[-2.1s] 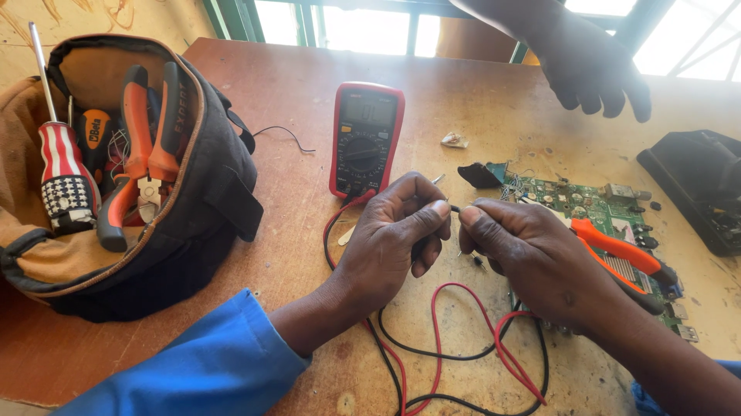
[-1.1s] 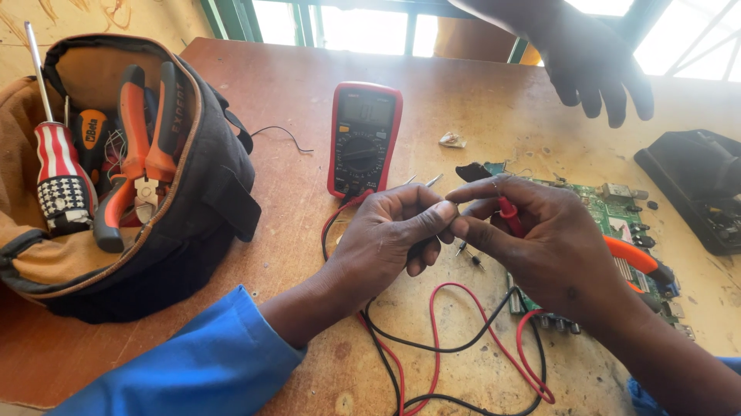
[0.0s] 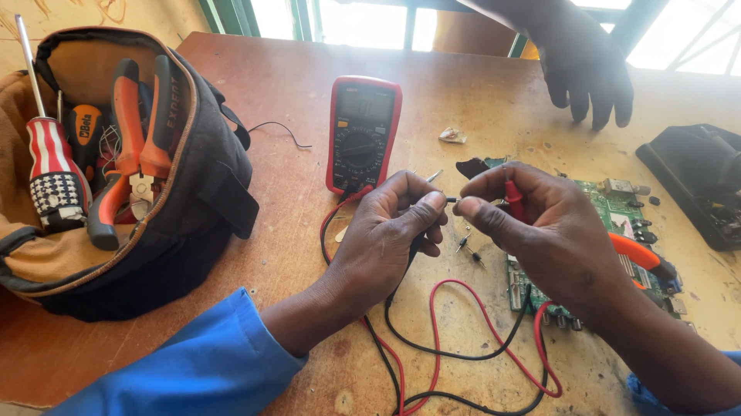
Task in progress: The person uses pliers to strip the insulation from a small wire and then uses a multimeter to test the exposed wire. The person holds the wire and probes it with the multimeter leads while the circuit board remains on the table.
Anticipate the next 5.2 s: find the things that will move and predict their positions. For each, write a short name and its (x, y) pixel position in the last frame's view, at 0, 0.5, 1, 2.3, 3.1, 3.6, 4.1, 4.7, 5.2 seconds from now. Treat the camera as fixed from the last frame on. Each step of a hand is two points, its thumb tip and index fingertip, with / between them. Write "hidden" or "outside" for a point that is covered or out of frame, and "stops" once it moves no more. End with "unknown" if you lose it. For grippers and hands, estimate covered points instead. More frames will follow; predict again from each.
red multimeter probe: (514, 201) hidden hidden (496, 231) (485, 223) (480, 216) (501, 233) stops
black multimeter probe: (415, 246) (418, 254) (425, 260) (413, 256) (414, 226) (409, 222) (407, 220) (397, 216) (404, 216)
orange-handled combination pliers: (625, 248) (625, 248) (625, 248) (625, 248) (625, 248) (625, 248) (566, 227) (564, 234) (583, 214)
small black diode with wire leads: (463, 242) (463, 242) (463, 242) (463, 242) (454, 229) (448, 221) (444, 221) (439, 215) (451, 217)
left hand: (442, 196)/(439, 209) (445, 193)/(446, 204) (451, 205)/(452, 212) (434, 198)/(424, 212) (449, 224)/(441, 239) (440, 215)/(428, 234) (437, 214)/(423, 233) (432, 211)/(428, 231) (445, 213)/(442, 231)
right hand: (463, 204)/(464, 206) (464, 201)/(462, 232) (465, 207)/(461, 245) (473, 237)/(464, 232) (463, 229)/(470, 229) (469, 228)/(463, 212) (521, 215)/(546, 218) (572, 276)/(593, 258) (564, 252)/(544, 234)

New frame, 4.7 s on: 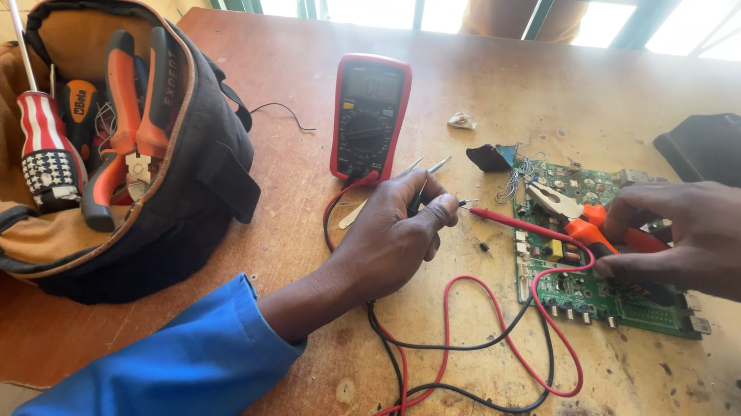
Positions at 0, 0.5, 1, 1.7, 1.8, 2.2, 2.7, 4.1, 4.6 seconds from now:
red multimeter probe: (513, 222) (513, 222) (513, 222) (513, 222) (513, 222) (513, 222) (513, 222) (631, 134) (545, 244)
black multimeter probe: (416, 203) (424, 203) (431, 206) (448, 228) (449, 230) (441, 222) (430, 209) hidden (454, 238)
orange-handled combination pliers: (588, 225) (614, 205) (581, 249) (585, 267) (584, 268) (595, 250) (605, 193) (582, 206) (582, 206)
small black diode with wire leads: (462, 202) (474, 206) (479, 221) (491, 246) (491, 247) (488, 241) (477, 219) (477, 227) (496, 250)
left hand: (454, 198)/(448, 219) (468, 200)/(464, 220) (480, 215)/(464, 227) (482, 243)/(471, 246) (482, 244)/(469, 250) (481, 237)/(463, 240) (470, 218)/(461, 227) (468, 223)/(459, 237) (499, 245)/(480, 256)
right hand: (593, 268)/(615, 251) (588, 244)/(566, 225) (566, 275)/(539, 280) (558, 300)/(596, 314) (560, 302)/(585, 319) (589, 277)/(560, 282) (577, 209)/(613, 233) (629, 140)/(616, 144) (500, 258)/(498, 272)

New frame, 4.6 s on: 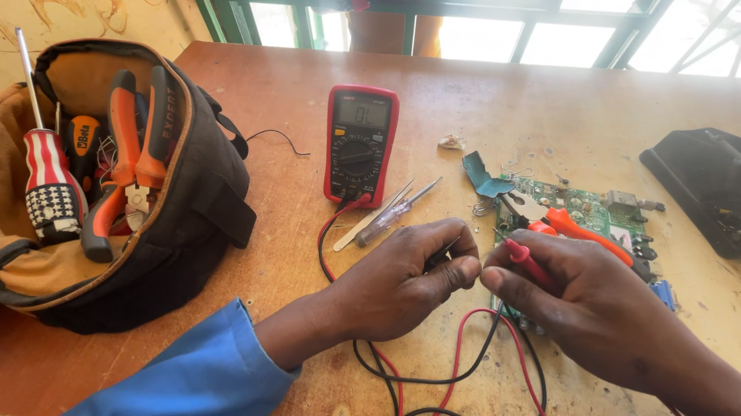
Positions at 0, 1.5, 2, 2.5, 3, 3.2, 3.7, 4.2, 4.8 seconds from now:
red multimeter probe: (528, 262) (532, 240) (522, 217) hidden hidden hidden hidden hidden hidden
black multimeter probe: (437, 259) (441, 290) (434, 287) (457, 304) (459, 308) (460, 314) (463, 322) (461, 317) (411, 275)
small black diode with wire leads: (480, 269) (483, 245) (477, 241) (482, 239) (488, 241) (487, 243) (485, 248) (486, 247) (440, 206)
left hand: (480, 265)/(463, 276) (477, 240)/(469, 254) (471, 239)/(468, 248) (475, 237)/(472, 252) (479, 245)/(478, 254) (480, 246)/(477, 257) (479, 254)/(476, 265) (479, 250)/(475, 262) (430, 209)/(424, 221)
right hand: (485, 277)/(485, 290) (495, 245)/(496, 273) (527, 223)/(482, 222) (496, 245)/(484, 278) (501, 233)/(522, 289) (500, 237)/(519, 292) (498, 239)/(519, 293) (500, 235)/(518, 294) (521, 218)/(509, 269)

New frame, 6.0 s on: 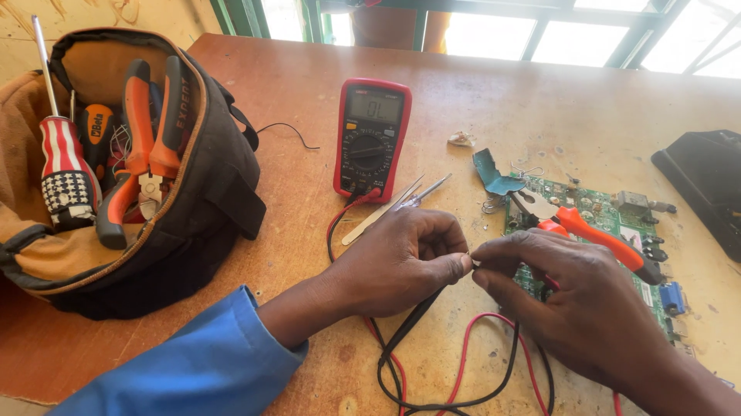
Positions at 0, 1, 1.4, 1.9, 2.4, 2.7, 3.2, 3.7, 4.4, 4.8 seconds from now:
black multimeter probe: (417, 312) (378, 323) (374, 343) stops
small black diode with wire leads: hidden hidden hidden hidden (494, 224) (503, 225) (504, 224) (505, 222) (509, 218) (491, 231)
small black diode with wire leads: (475, 263) (430, 258) (444, 263) (451, 269) (458, 252) (462, 241) (471, 219) (468, 217) (475, 236) (477, 237)
left hand: (470, 263)/(460, 273) (416, 250)/(429, 255) (433, 263)/(427, 261) (446, 274)/(438, 264) (452, 264)/(446, 263) (468, 228)/(472, 230) (468, 227)/(488, 205) (468, 224)/(483, 208) (475, 227)/(470, 224) (476, 233)/(468, 235)
right hand: (479, 277)/(475, 264) (477, 272)/(479, 264) (474, 257)/(466, 255) (510, 235)/(489, 229) (507, 233)/(484, 209) (510, 239)/(493, 233) (514, 239)/(489, 198) (512, 240)/(489, 200) (507, 234)/(502, 208) (502, 237)/(501, 234)

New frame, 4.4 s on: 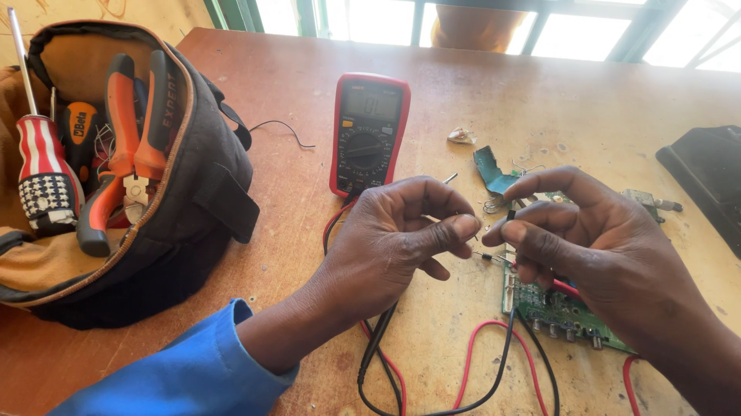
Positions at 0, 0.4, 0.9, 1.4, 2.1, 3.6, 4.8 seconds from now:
small black diode with wire leads: (511, 215) (492, 229) (488, 243) hidden hidden hidden hidden
left hand: (476, 225)/(471, 221) (477, 231)/(469, 233) (485, 248)/(472, 250) (488, 268)/(466, 254) (500, 278)/(478, 251) (498, 251)/(489, 225) (490, 242)/(484, 253)
right hand: (509, 232)/(503, 205) (503, 235)/(502, 232) (493, 245)/(490, 253) (482, 257)/(480, 252) (488, 265)/(501, 264) (486, 252)/(493, 290) (494, 253)/(498, 271)

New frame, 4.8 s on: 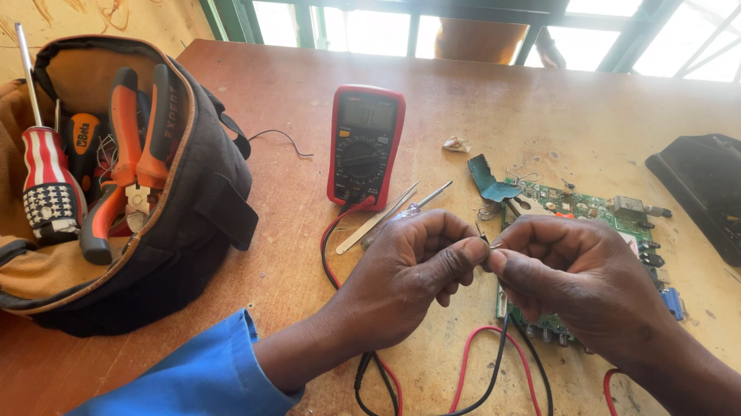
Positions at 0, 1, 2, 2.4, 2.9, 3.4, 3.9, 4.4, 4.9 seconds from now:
small black diode with wire leads: (484, 239) (486, 258) (482, 261) (481, 262) (480, 260) (478, 254) (473, 271) hidden hidden
left hand: (484, 248)/(478, 259) (484, 251)/(483, 253) (480, 258)/(476, 266) (477, 263)/(473, 273) (476, 255)/(465, 270) (473, 260)/(468, 274) (477, 253)/(465, 287) (484, 258)/(486, 274) (483, 257)/(475, 282)
right hand: (489, 258)/(493, 276) (486, 268)/(481, 280) (489, 276)/(487, 286) (481, 292)/(503, 305) (478, 272)/(485, 275) (482, 273)/(481, 277) (485, 264)/(496, 292) (479, 267)/(478, 274) (485, 263)/(511, 293)

